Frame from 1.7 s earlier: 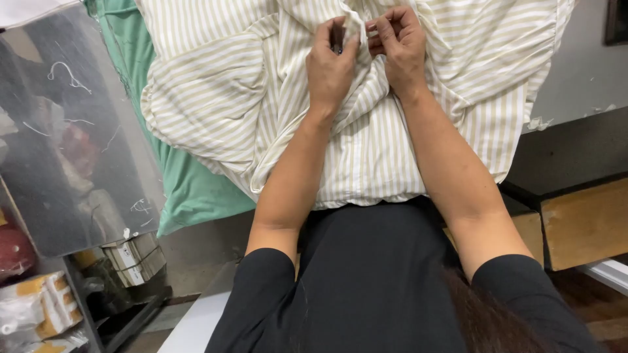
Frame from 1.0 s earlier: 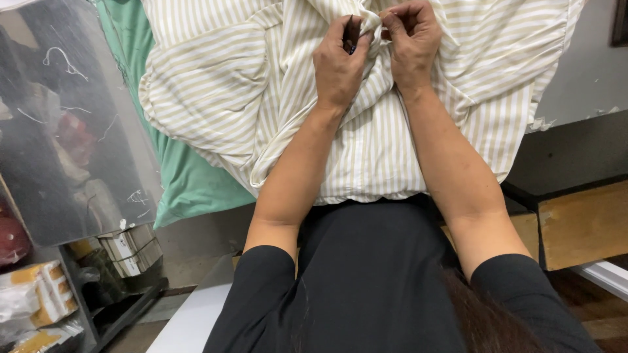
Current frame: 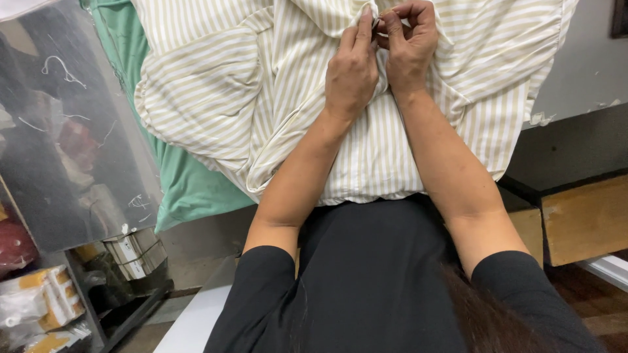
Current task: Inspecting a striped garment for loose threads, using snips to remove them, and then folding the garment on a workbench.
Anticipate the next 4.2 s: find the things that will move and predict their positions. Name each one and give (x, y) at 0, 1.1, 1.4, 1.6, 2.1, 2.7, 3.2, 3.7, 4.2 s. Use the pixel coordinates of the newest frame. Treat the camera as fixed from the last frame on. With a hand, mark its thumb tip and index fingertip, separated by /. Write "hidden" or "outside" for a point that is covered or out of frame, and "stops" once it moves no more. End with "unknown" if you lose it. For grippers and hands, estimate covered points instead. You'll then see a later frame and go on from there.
beige and white striped garment: (365, 98) (365, 99) (368, 95) (368, 97) (365, 96) (365, 99) (362, 99) (364, 97) (361, 121)
dark thread snips: (374, 29) (380, 34) (365, 34) (374, 42) (387, 45) (388, 46) (387, 48) (364, 47) (334, 39)
left hand: (370, 42)/(365, 8) (371, 43)/(373, 10) (376, 37)/(355, 8) (389, 45)/(377, 11) (386, 36)/(382, 70) (387, 33)/(385, 70) (389, 30)/(386, 69) (364, 25)/(385, 36) (355, 42)/(343, 37)
right hand: (387, 11)/(397, 15) (387, 17)/(396, 21) (396, 10)/(406, 14) (398, 10)/(407, 15) (404, 16)/(413, 14) (401, 17)/(410, 17) (404, 23)/(410, 20) (457, 9)/(466, 7) (489, 199)/(534, 192)

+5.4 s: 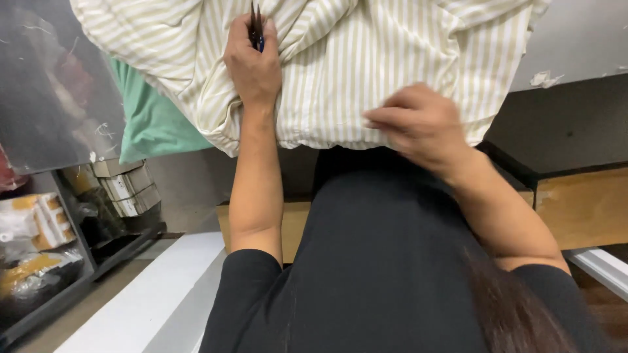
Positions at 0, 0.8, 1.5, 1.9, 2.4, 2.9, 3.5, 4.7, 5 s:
beige and white striped garment: (319, 57) (319, 57) (335, 45) (344, 39) (339, 42) (339, 46) (345, 44) (336, 34) (336, 34)
dark thread snips: (256, 29) (257, 43) (279, 11) outside outside outside outside (385, 78) outside
left hand: (268, 22)/(264, 26) (267, 26)/(265, 40) unknown
right hand: (368, 121)/(370, 115) (503, 148)/(498, 167) (467, 115)/(487, 90) (475, 130)/(481, 90) (462, 126)/(468, 120) (457, 125)/(461, 127) (476, 113)/(477, 102) (556, 122)/(527, 135) (530, 120)/(554, 106)

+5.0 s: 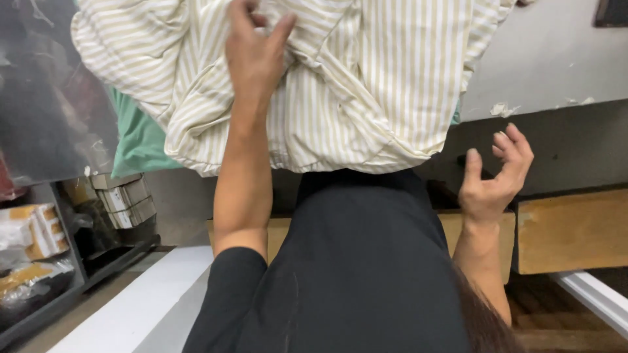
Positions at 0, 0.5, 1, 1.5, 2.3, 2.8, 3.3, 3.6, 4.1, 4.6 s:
beige and white striped garment: (294, 74) (273, 68) (225, 83) (232, 83) (253, 101) (254, 78) (247, 77) (257, 75) (255, 71) (259, 69)
dark thread snips: (259, 22) (344, 63) (155, 163) (214, 196) (178, 156) (209, 99) (245, 35) outside outside outside
left hand: (287, 14)/(258, 14) (348, 69)/(351, 39) (165, 152)/(156, 149) (219, 194)/(210, 183) (186, 154)/(182, 148) unknown
right hand: (472, 152)/(491, 140) (391, 115)/(442, 75) (227, 94)/(241, 94) (233, 110)/(244, 106) (328, 139)/(334, 138) (289, 148)/(302, 145) (251, 54)/(247, 47) (305, 20)/outside (290, 14)/(294, 4) (294, 5)/(295, 14)

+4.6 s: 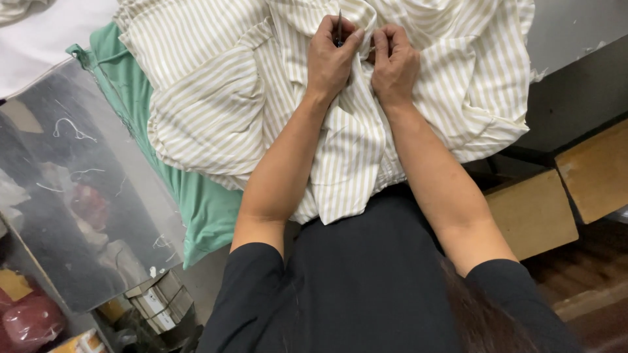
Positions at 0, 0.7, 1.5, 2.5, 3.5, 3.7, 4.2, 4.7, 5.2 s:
beige and white striped garment: (348, 98) (352, 96) (362, 96) stops
dark thread snips: (339, 31) (336, 33) (364, 42) (357, 45) (351, 51) (350, 50) (351, 51) (351, 52) (361, 49)
left hand: (361, 32)/(352, 34) (358, 30)/(349, 29) (362, 43)/(365, 25) (359, 51)/(353, 27) (363, 55)/(356, 28) (363, 55)/(354, 29) (363, 56)/(354, 29) (363, 56)/(354, 30) (365, 51)/(360, 35)

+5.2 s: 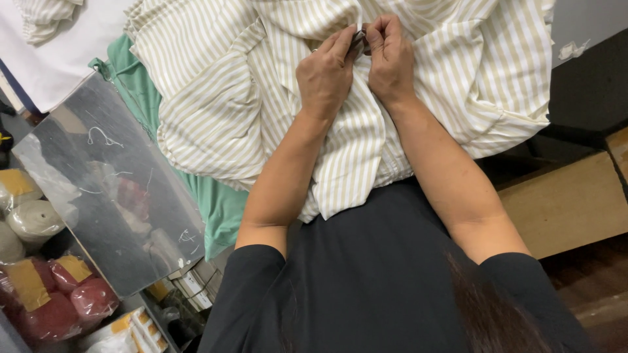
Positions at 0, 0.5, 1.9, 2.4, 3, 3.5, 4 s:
beige and white striped garment: (357, 94) (356, 95) (358, 98) (357, 97) (357, 97) (353, 93) (335, 106)
dark thread snips: (356, 40) (353, 38) (350, 41) (351, 39) (346, 38) (337, 34) (107, 159)
left hand: (361, 42)/(354, 25) (357, 43)/(348, 22) (351, 46)/(345, 25) (351, 43)/(345, 23) (348, 45)/(341, 24) (354, 32)/(337, 13) (117, 146)/(103, 144)
right hand: (372, 26)/(371, 35) (371, 27)/(369, 34) (366, 40)/(373, 10) (366, 39)/(371, 8) (363, 38)/(369, 10) (362, 38)/(366, 10) (356, 185)/(356, 173)

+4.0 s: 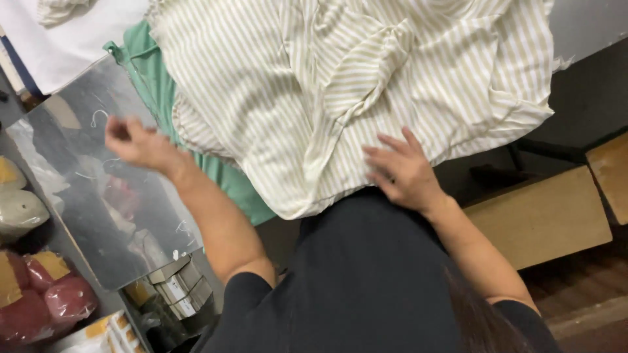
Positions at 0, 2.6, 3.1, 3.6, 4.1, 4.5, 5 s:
beige and white striped garment: (353, 88) (362, 92) (349, 111) (348, 101) (354, 82) (357, 81) (353, 85)
dark thread snips: (120, 130) (229, 258) (200, 92) (198, 87) (170, 43) (189, 18) (167, 52)
left hand: (131, 119)/(117, 115) (241, 256)/(241, 233) (212, 82)/(195, 68) (210, 84)/(203, 90) (182, 35)/(176, 41) (200, 14)/(187, 21) (172, 52)/(171, 50)
right hand: (369, 166)/(370, 154) (573, 139)/(560, 95) (500, 4)/outside outside outside outside unknown

